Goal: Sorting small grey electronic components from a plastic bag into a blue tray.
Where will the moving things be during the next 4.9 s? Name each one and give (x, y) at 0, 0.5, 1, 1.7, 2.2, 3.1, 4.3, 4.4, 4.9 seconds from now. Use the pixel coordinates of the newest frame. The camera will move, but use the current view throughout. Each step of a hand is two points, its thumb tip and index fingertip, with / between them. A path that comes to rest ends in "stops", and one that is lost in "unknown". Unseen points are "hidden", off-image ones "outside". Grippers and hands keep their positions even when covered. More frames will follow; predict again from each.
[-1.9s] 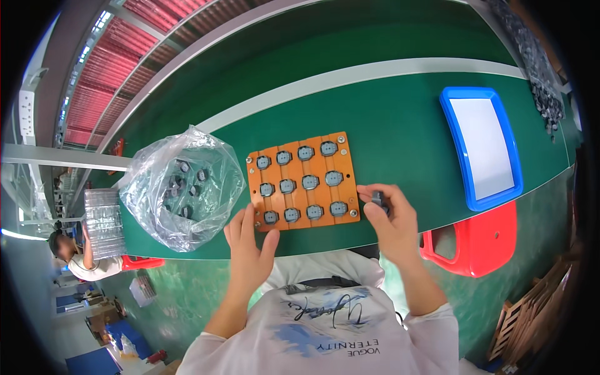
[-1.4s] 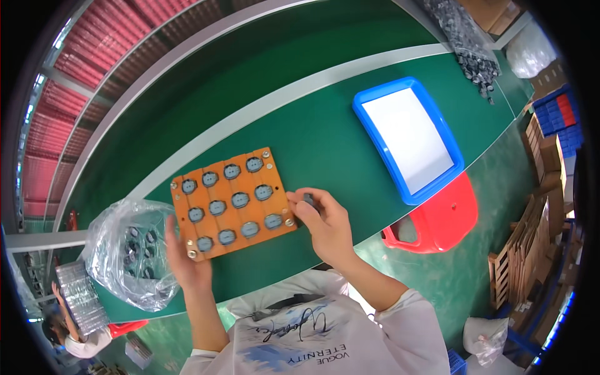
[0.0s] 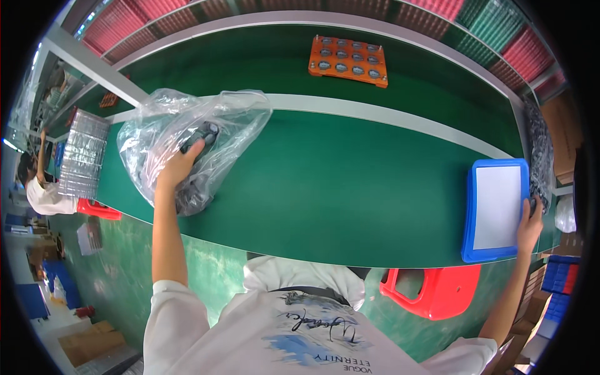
clear plastic bag of components: (187, 148) (224, 157) (231, 160) stops
blue tray with white liner: (497, 208) (358, 200) (361, 203) (363, 220) stops
small grey component: (532, 203) (378, 151) (382, 169) (371, 204) (356, 196) (343, 190) (347, 183) (346, 183) (342, 183)
small grey component: hidden hidden hidden hidden (342, 184) hidden (331, 179) (324, 179) (328, 183)
left hand: (199, 142)/(182, 132) (239, 154)/(223, 137) (282, 165)/(276, 150) (338, 231)/(343, 215) (323, 201)/(326, 191) (327, 210)/(334, 201) (321, 190)/(334, 175) (319, 184)/(326, 172) (322, 194)/(324, 182)
right hand: (529, 203)/(534, 196) (374, 160)/(372, 140) (378, 174)/(385, 152) (374, 217)/(366, 196) (364, 207)/(362, 195) (344, 195)/(348, 184) (359, 193)/(359, 188) (358, 194)/(356, 188) (354, 195)/(351, 188)

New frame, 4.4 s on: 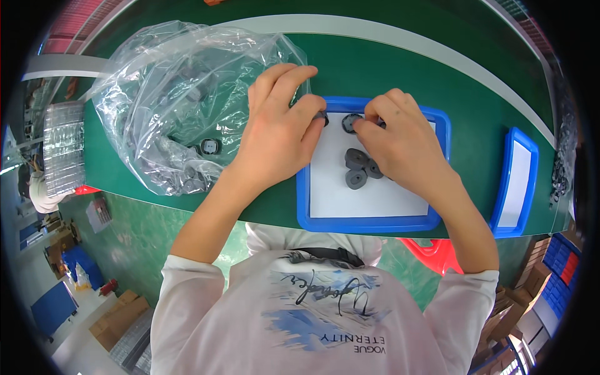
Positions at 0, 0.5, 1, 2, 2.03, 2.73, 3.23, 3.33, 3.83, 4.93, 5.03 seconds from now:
small grey component: (352, 123) (346, 123) (341, 120) stops
small grey component: (356, 158) (356, 158) (344, 163) (324, 172) (322, 170) (308, 135) (313, 138) (314, 138) (318, 140) hidden hidden
small grey component: (374, 169) (374, 169) (372, 173) (351, 167) (353, 168) (336, 140) stops
small grey component: (355, 178) (355, 178) (360, 181) (311, 202) stops
left hand: (315, 125)/(323, 109) (319, 137)/(321, 123) (346, 181)/(357, 164) (316, 179)/(320, 167) (317, 178)/(319, 165) (309, 153)/(320, 136) (312, 149)/(321, 131) (312, 148)/(320, 130) (312, 156)/(321, 138) (327, 150)/(340, 129) (325, 152)/(336, 128)
right hand: (368, 138)/(365, 130) (362, 139)/(358, 130) (380, 186)/(374, 166) (364, 176)/(352, 158) (363, 177)/(352, 158) (358, 159)/(351, 152) (351, 153)/(341, 128) (352, 154)/(342, 128) (352, 155)/(341, 126) (382, 156)/(386, 137) (388, 155)/(389, 139)

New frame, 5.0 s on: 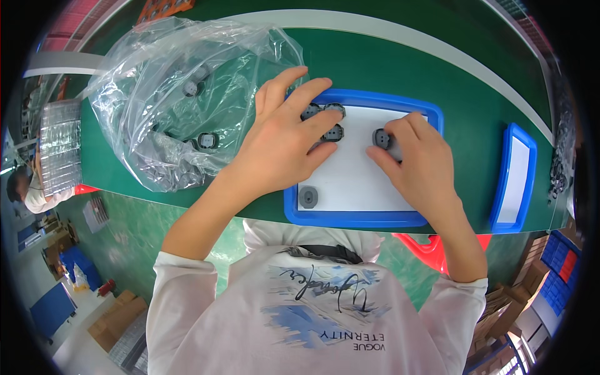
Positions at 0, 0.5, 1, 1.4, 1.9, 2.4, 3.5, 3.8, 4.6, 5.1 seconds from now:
small grey component: (307, 197) (344, 168) (376, 142) (365, 115) (364, 114) (357, 114) stops
small grey component: (382, 139) (377, 118) (407, 134) (387, 121) (377, 115) stops
small grey component: hidden hidden (405, 171) (405, 171) (405, 171) (398, 162) (421, 128) (418, 121) stops
small grey component: (206, 141) (206, 141) (206, 141) (206, 141) (206, 141) (209, 148) (405, 122) (403, 122) (398, 120) (398, 120)
small grey component: hidden hidden (418, 184) (418, 184) (418, 184) (418, 184) (418, 184) (418, 184) (366, 171) (347, 169)
small grey component: hidden hidden hidden hidden hidden hidden hidden hidden (196, 102) (324, 172)
left hand: (323, 147)/(334, 123) (309, 212)/(315, 195) (364, 158)/(365, 154) (353, 131)/(355, 127) (353, 128)/(351, 122) (213, 160)/(209, 137) (390, 142)/(402, 134) (387, 131)/(394, 120) (205, 121)/(205, 95) (308, 188)/(320, 174)
right hand: (386, 150)/(387, 134) (388, 135)/(385, 128) (415, 151)/(413, 141) (396, 136)/(393, 129) (380, 134)/(382, 123) (405, 175)/(404, 155) (423, 143)/(424, 136) (422, 135)/(421, 128) (370, 187)/(366, 176) (365, 183)/(353, 172)

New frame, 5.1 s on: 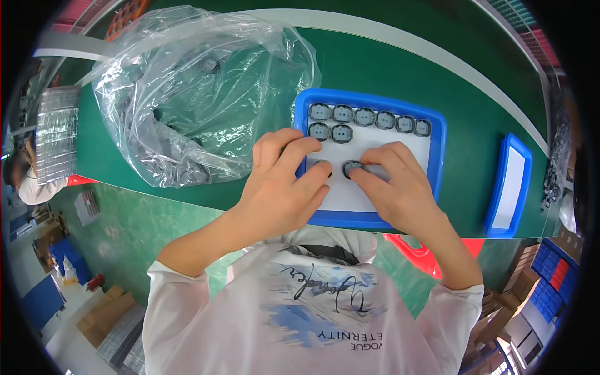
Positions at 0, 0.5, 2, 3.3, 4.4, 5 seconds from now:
small grey component: (352, 170) (347, 161) (338, 151) (343, 153) stops
small grey component: (327, 172) (317, 161) (321, 152) stops
small grey component: hidden hidden hidden (387, 177) (348, 183) (341, 172)
small grey component: hidden hidden hidden (242, 124) (323, 184) (321, 172)
left hand: (312, 187)/(326, 174) (316, 177)/(314, 166) (303, 169)/(306, 158) (234, 137)/(229, 121) (315, 195)/(319, 178) (276, 174)/(273, 161)
right hand: (369, 185)/(358, 173) (361, 178)/(353, 168) (336, 156)/(333, 141) (382, 167)/(389, 165) (362, 200)/(360, 193) (345, 177)/(338, 166)

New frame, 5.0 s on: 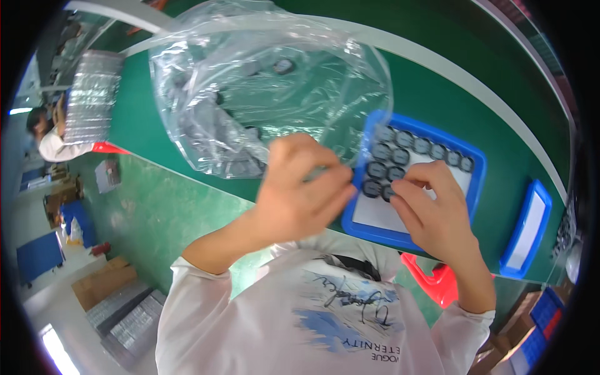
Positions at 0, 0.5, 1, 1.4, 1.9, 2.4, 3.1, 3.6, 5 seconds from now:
clear plastic bag of components: (268, 90) (268, 90) (269, 71) (243, 58) (242, 73) (248, 87) stops
small grey component: hidden hidden hidden hidden hidden (233, 94) (325, 191) (364, 212) (360, 204)
small grey component: hidden hidden hidden hidden hidden hidden (423, 215) (390, 216) (379, 209)
left hand: (334, 183)/(336, 171) (169, 40)/(169, 43) (175, 57)/(183, 54) (116, 33)/(125, 37) (237, 117)/(226, 88) (235, 104)/(236, 83) (313, 201)/(324, 193) (350, 224)/(365, 215) (325, 182)/(331, 171)
right hand: (394, 198)/(392, 187) (284, 57)/(265, 35) (284, 84)/(266, 52) (248, 128)/(240, 76) (297, 92)/(294, 68) (306, 71)/(295, 60) (424, 231)/(428, 222) (400, 232)/(399, 228) (433, 198)/(434, 180)

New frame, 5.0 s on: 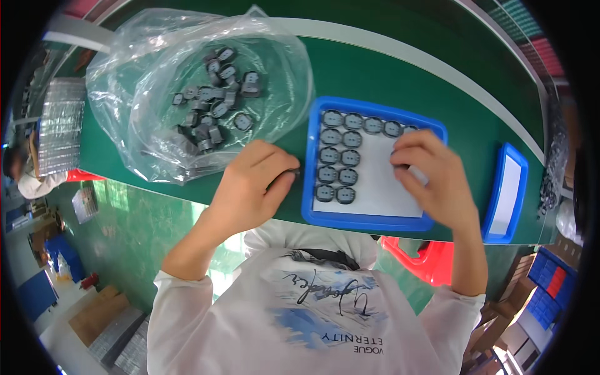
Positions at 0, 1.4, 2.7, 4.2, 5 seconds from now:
small grey component: (293, 172) (372, 142) (372, 142) hidden hidden
small grey component: (399, 161) (395, 147) (388, 144) hidden hidden
small grey component: hidden hidden (398, 163) (425, 160) hidden
left hand: (285, 175)/(289, 163) (297, 123)/(296, 114) (271, 173)/(273, 163) (373, 160)/(379, 149) (216, 96)/(218, 78)
right hand: (399, 175)/(396, 157) (403, 156)/(403, 145) (400, 162)/(397, 150) (429, 173)/(431, 164) (249, 102)/(255, 90)

